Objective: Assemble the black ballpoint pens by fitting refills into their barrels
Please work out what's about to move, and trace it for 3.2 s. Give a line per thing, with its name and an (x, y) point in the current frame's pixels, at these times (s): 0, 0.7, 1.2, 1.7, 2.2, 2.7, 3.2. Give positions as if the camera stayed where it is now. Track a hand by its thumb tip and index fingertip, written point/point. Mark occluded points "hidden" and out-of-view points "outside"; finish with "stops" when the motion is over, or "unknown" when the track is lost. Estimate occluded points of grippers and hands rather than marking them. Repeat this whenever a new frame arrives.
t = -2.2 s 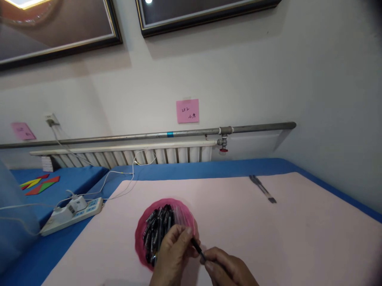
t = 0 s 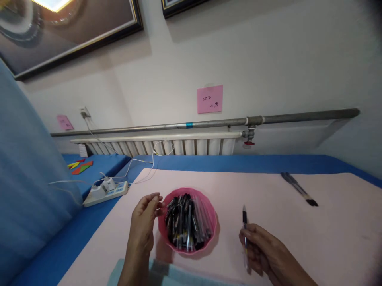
left hand: (160, 194)/(159, 194) (166, 225)/(171, 226) (168, 231)/(174, 233) (169, 237)/(175, 240) (163, 230)/(173, 235) (205, 229)/(208, 221) (186, 225)/(188, 212)

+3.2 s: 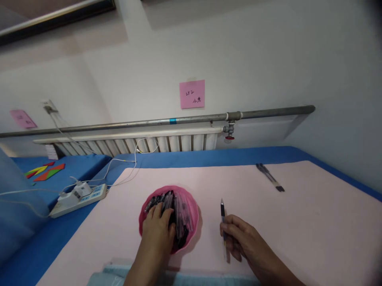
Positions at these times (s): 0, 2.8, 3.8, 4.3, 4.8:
left hand: (170, 223)/(172, 210) (177, 234)/(182, 240) (186, 221)/(190, 213) (187, 221)/(187, 217) (177, 221)/(178, 221)

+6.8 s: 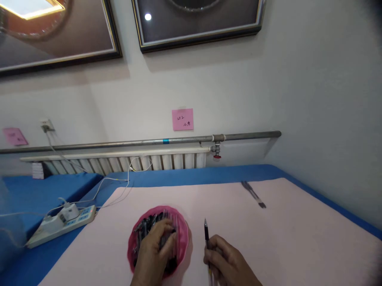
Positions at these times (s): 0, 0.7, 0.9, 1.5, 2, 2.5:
clear ballpoint pen with black grip: (208, 250) (231, 251) (230, 250) (233, 257) (229, 252) (231, 251)
left hand: (175, 233)/(177, 233) (213, 269)/(209, 265) (214, 268)/(209, 267) (206, 257)/(202, 266) (205, 250)/(209, 267) (211, 269)/(209, 278)
right hand: (206, 248)/(208, 255) (232, 242)/(227, 247) (231, 242)/(225, 249) (231, 253)/(226, 254) (228, 245)/(223, 246) (226, 244)/(228, 251)

